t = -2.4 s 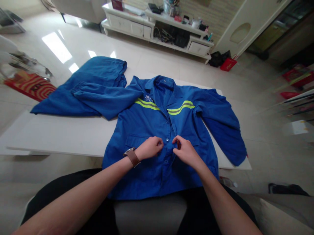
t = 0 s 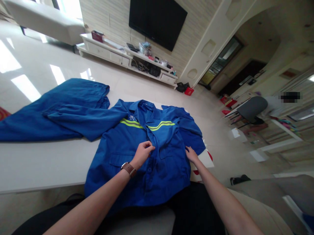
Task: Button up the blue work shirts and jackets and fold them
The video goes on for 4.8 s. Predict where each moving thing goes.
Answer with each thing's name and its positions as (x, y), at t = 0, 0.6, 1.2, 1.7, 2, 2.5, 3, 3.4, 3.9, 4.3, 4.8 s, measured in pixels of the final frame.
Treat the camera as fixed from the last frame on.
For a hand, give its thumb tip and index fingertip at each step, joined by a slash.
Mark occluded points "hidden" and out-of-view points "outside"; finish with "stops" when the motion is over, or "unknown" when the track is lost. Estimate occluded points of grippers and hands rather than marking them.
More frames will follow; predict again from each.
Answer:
left hand: (156, 147)/(151, 149) (154, 142)/(149, 144) (155, 156)/(158, 157) (148, 159)/(149, 157) (149, 157)/(151, 155) (150, 154)/(152, 155) (152, 153)/(153, 154) (154, 150)/(151, 155) (153, 150)/(151, 152) (152, 150)/(151, 154) (152, 152)/(151, 155)
right hand: (186, 149)/(186, 146) (174, 135)/(172, 135) (162, 147)/(162, 145) (161, 150)/(156, 149) (158, 152)/(154, 152) (157, 148)/(157, 148) (155, 153)/(155, 152) stops

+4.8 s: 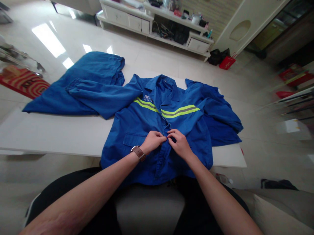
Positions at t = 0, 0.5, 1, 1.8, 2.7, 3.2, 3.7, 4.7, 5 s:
blue work jacket with yellow reflective stripes: (165, 129) (165, 129) (165, 129) (164, 129) (164, 129) (164, 129) (165, 129) (167, 135) (169, 135)
left hand: (166, 139)/(164, 142) (167, 137)/(162, 135) (166, 134)/(161, 132) (165, 137)/(160, 135) (165, 140)/(160, 134) (167, 142)/(162, 135) (164, 142)/(163, 138) (166, 168)/(161, 170) (163, 139)/(165, 140)
right hand: (169, 138)/(167, 139) (171, 138)/(168, 138) (169, 139)/(167, 139) (168, 141)/(167, 140) (167, 140)/(166, 140) (168, 137)/(169, 139) (167, 138)/(168, 141) (172, 138)/(172, 134) (176, 138)/(173, 135)

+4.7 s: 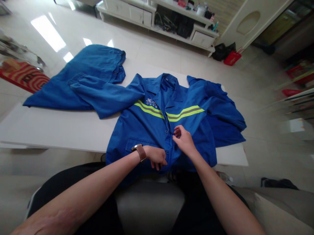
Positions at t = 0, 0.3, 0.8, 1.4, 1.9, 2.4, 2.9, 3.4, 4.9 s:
left hand: (166, 165)/(161, 167) (164, 136)/(166, 137) (161, 139)/(162, 139) (166, 133)/(168, 133) (171, 131)/(168, 133) (172, 130)/(166, 130) (172, 131)/(169, 131) (167, 131)/(166, 128) (167, 139)/(168, 140)
right hand: (173, 136)/(174, 131) (177, 135)/(174, 132) (171, 136)/(170, 134) (172, 134)/(171, 135) (170, 134)/(173, 132) (173, 133)/(170, 131) (173, 133)/(171, 132) (172, 133)/(170, 132) (167, 123)/(168, 118)

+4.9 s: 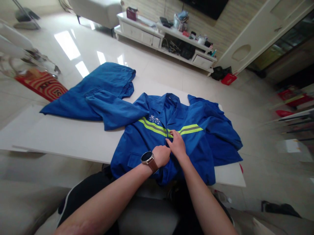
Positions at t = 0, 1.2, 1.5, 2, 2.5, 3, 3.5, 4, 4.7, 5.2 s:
blue work jacket with yellow reflective stripes: (167, 145) (174, 138) (173, 141) stops
left hand: (168, 154)/(168, 155) (173, 128)/(173, 127) (173, 132)/(175, 131) (176, 134)/(175, 132) (176, 131)/(172, 129) (176, 131)/(171, 127) (173, 136)/(173, 129) (174, 132)/(174, 128) (172, 134)/(174, 131) (171, 135)/(175, 128)
right hand: (168, 138)/(169, 133) (178, 131)/(176, 129) (178, 132)/(176, 130) (177, 135)/(174, 131) (175, 133)/(173, 132) (176, 132)/(175, 131) (174, 133)/(176, 131) (179, 132)/(177, 131) (176, 134)/(175, 134) (176, 135)/(175, 135)

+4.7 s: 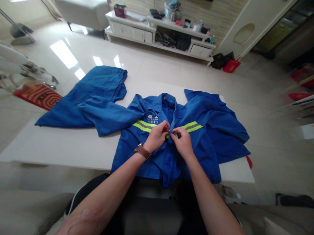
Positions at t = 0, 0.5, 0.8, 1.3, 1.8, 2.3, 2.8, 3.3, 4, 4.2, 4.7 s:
left hand: (167, 134)/(169, 131) (166, 135)/(170, 128) (172, 134)/(169, 131) (168, 133)/(168, 139) (169, 130)/(169, 135) (169, 132)/(168, 133) (169, 131)/(170, 133) (169, 132)/(171, 132) (168, 130)/(169, 132) (168, 130)/(168, 130) (165, 131)/(167, 129)
right hand: (171, 134)/(171, 134) (172, 135)/(171, 135) (174, 134)/(173, 135) (171, 134)/(168, 135) (172, 133)/(171, 131) (172, 133)/(169, 130) (173, 132)/(169, 128) (173, 132)/(169, 128) (175, 133)/(169, 129) (175, 132)/(168, 129) (196, 126)/(196, 124)

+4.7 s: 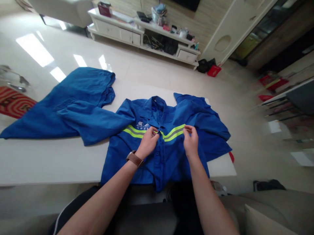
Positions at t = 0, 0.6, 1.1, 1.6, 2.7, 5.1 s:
blue work jacket with yellow reflective stripes: (160, 149) (160, 147) (156, 149) (154, 139) (151, 144) (154, 147)
left hand: (157, 136)/(159, 133) (157, 139)/(158, 139) (125, 118)/(122, 115) (107, 76)/(101, 72) (146, 166)/(148, 168) (90, 197)/(91, 185)

